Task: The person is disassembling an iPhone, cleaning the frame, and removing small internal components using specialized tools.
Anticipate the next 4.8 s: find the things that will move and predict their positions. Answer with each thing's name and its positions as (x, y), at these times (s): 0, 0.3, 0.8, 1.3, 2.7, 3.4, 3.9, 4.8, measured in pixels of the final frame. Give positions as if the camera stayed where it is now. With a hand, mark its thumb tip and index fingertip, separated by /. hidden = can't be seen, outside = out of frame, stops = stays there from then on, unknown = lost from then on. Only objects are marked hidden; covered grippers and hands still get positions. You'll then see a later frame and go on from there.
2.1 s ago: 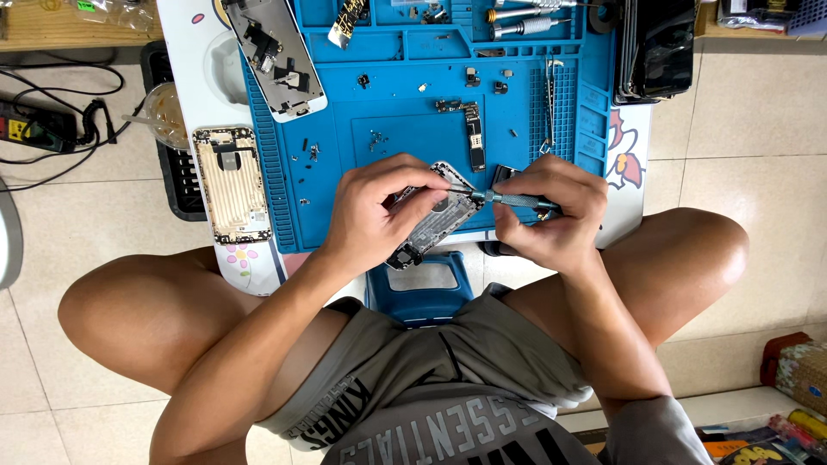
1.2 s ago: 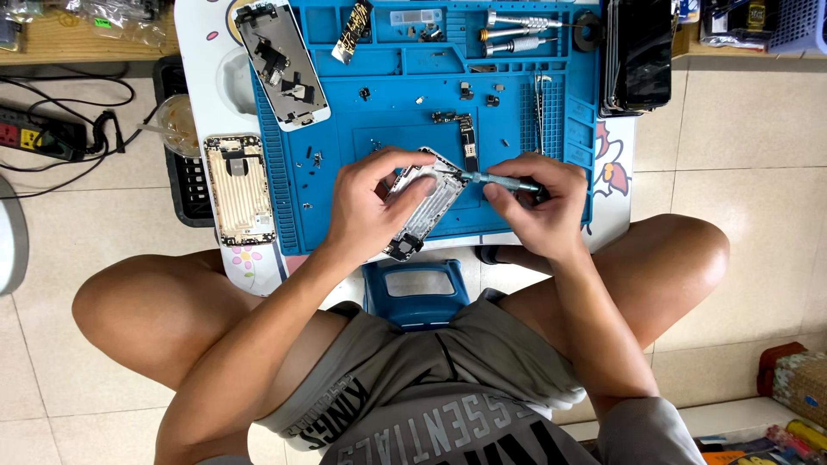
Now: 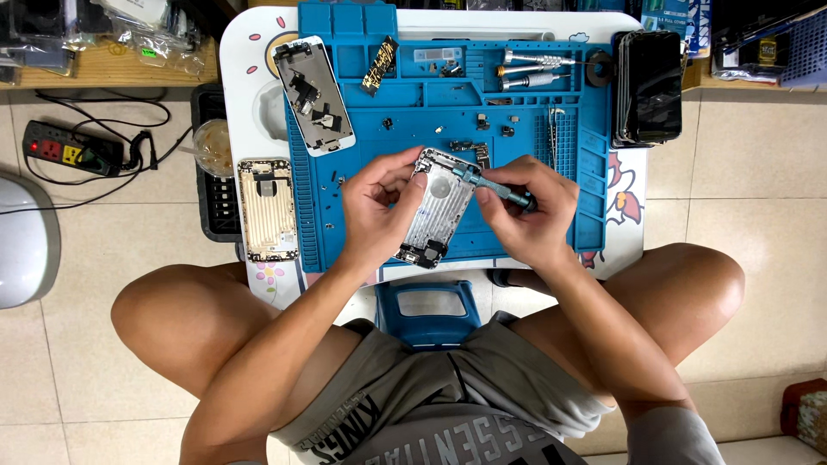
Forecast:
teal precision screwdriver: (491, 187) (480, 201) (483, 204) (484, 203) (474, 190) (480, 200) (475, 199) (481, 203)
left hand: (425, 178)/(422, 149) (425, 186)/(426, 158) (425, 188)/(427, 158) (426, 189)/(428, 159) (425, 188)/(419, 155) (427, 195)/(423, 164) stops
right hand: (476, 183)/(481, 173) (468, 201)/(473, 193) (468, 202)/(476, 194) (469, 202)/(476, 194) (491, 187)/(486, 195) (480, 203)/(489, 207) (479, 197)/(484, 210) (475, 204)/(489, 209)

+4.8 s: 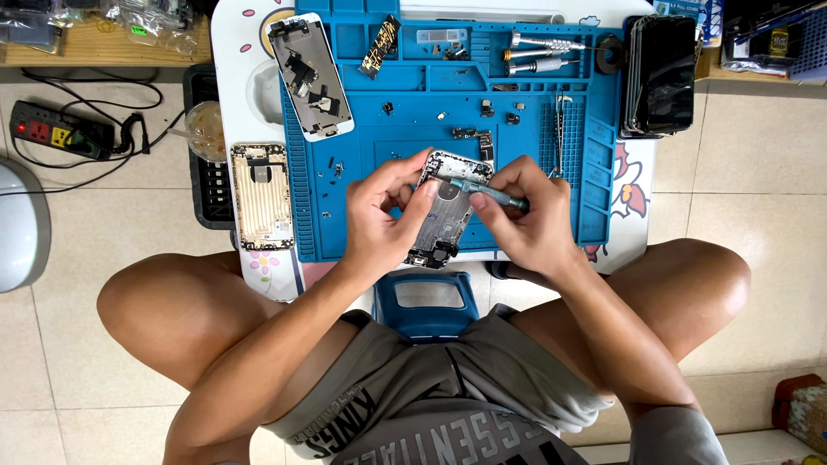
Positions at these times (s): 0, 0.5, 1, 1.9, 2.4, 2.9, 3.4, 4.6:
teal precision screwdriver: (485, 191) (468, 191) (470, 188) (503, 232) (498, 184) (489, 187) (497, 192) (506, 195)
left hand: (430, 186)/(429, 153) (431, 189)/(432, 158) (438, 185)/(434, 155) (434, 172)/(439, 150) (428, 175)/(436, 168) (425, 181)/(433, 180) (421, 179)/(429, 174) (419, 176)/(428, 173)
right hand: (478, 192)/(493, 198) (483, 182)/(484, 220) (485, 171)/(480, 215) (454, 216)/(458, 216) (471, 185)/(471, 208) (460, 190)/(462, 213) (471, 184)/(472, 215) (479, 187)/(482, 219)

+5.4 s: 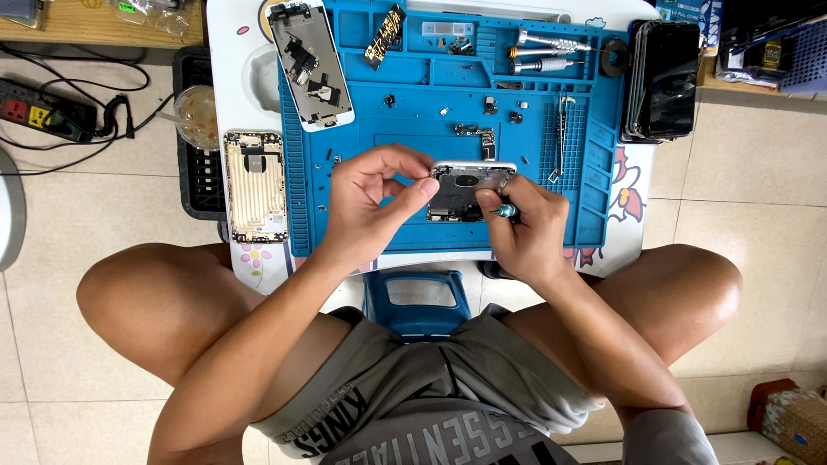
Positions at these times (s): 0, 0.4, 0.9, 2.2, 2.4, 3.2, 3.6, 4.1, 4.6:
silver iPhone rear housing: (468, 192) (478, 208) (431, 187) (441, 197) stops
teal precision screwdriver: (507, 211) (520, 223) (539, 243) (505, 237) (504, 235) (504, 235) (486, 248) (481, 241) (478, 239)
left hand: (434, 184)/(427, 176) (453, 224)/(448, 229) (417, 189)/(443, 185) (433, 194)/(448, 194) (429, 197)/(444, 197) (419, 192)/(437, 199) (418, 197)/(428, 198) (420, 203)/(425, 203) (416, 206)/(423, 205)
right hand: (485, 186)/(485, 202) (491, 192)/(477, 190) (507, 235)/(513, 181) (463, 214)/(469, 200) (463, 213)/(468, 200) (463, 209)/(467, 196) (467, 204)/(461, 208) stops

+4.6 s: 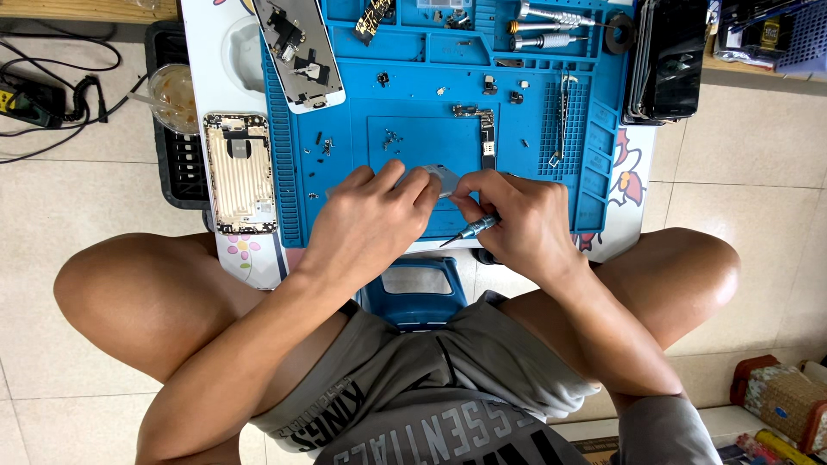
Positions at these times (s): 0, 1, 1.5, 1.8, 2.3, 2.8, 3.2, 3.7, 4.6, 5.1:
silver iPhone rear housing: (437, 181) (444, 184) (450, 197) (448, 205) (448, 216) (453, 201) (424, 243) stops
teal precision screwdriver: (478, 226) (532, 195) (530, 204) (527, 212) (524, 214) (520, 182) (460, 191) (449, 189) (508, 191) (538, 151)
gold iPhone rear housing: (240, 173) (240, 173) (240, 173) (240, 173) (240, 173) (240, 173) (240, 173) (237, 170) (432, 180) (456, 202)
left hand: (413, 192)/(421, 191) (430, 167)/(425, 120) (427, 164)/(438, 163) (421, 164)/(428, 192) (419, 176)/(417, 212) (446, 187)/(441, 195) (227, 125)/(211, 113) (204, 156)/(197, 151) (411, 194)/(381, 128) (434, 167)/(455, 159)
right hand: (467, 195)/(465, 196) (480, 175)/(479, 194) (480, 188)/(488, 212) (479, 191)/(489, 213) (477, 189)/(493, 214) (486, 172)/(495, 193) (450, 192)/(456, 198) (445, 197)/(454, 188) (474, 180)/(465, 199) (495, 165)/(510, 128)

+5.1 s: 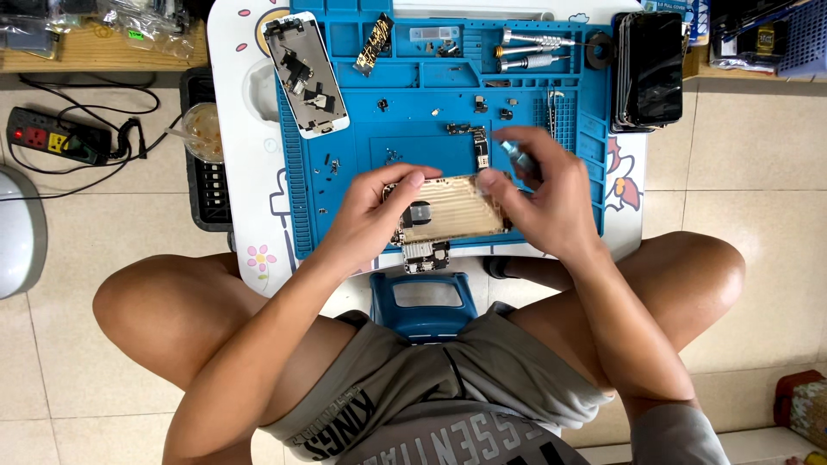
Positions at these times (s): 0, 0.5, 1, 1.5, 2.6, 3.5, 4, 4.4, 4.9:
teal precision screwdriver: (519, 158) (486, 174) (457, 190) (456, 191) (457, 194) (457, 191) (453, 185) (464, 188) (460, 184)
gold iPhone rear housing: (448, 208) (448, 151) (455, 151) (452, 150) (450, 151) (450, 148) (447, 143) stops
left hand: (425, 177)/(445, 169) (412, 170)/(414, 140) (417, 179)/(412, 159) (415, 179)/(409, 159) (419, 180)/(406, 162) (418, 181)/(403, 168) (418, 184)/(400, 167) (420, 181)/(402, 164) (421, 175)/(404, 160)
right hand: (481, 173)/(493, 139) (491, 180)/(486, 160) (461, 196)/(459, 185) (458, 196)/(456, 183) (459, 201)/(455, 188) (489, 180)/(470, 213) (465, 178)/(461, 199) (461, 195)/(474, 185) (462, 190)/(467, 187)

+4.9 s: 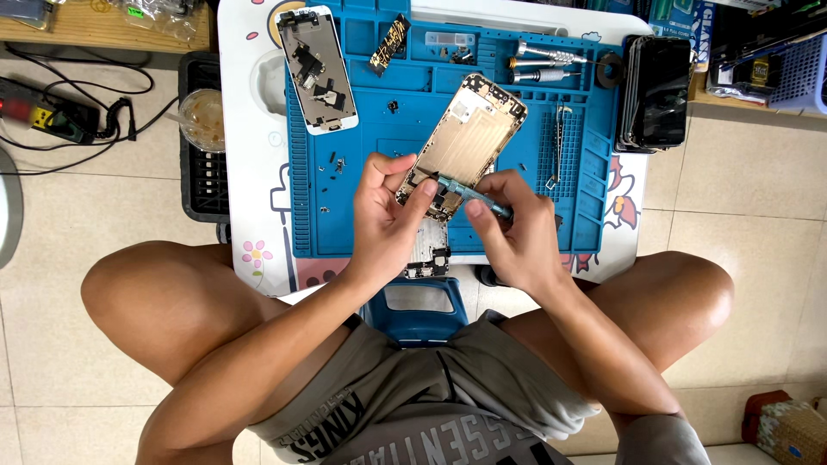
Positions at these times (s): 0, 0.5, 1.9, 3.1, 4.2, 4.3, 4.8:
teal precision screwdriver: (470, 194) (466, 195) (476, 197) (482, 198) (504, 180) (505, 185) hidden
gold iPhone rear housing: (461, 146) (460, 149) (456, 151) (459, 154) (402, 102) (405, 105) (418, 121)
left hand: (431, 183)/(415, 166) (425, 180)/(413, 164) (420, 184)/(413, 160) (423, 186)/(418, 165) (362, 134)/(354, 112) (366, 136)/(358, 114) (382, 151)/(377, 127)
right hand: (473, 200)/(477, 197) (476, 199)/(472, 208) (471, 199)/(476, 190) (476, 198)/(479, 186) (500, 181)/(492, 173) (499, 187)/(494, 181) (486, 187)/(472, 179)

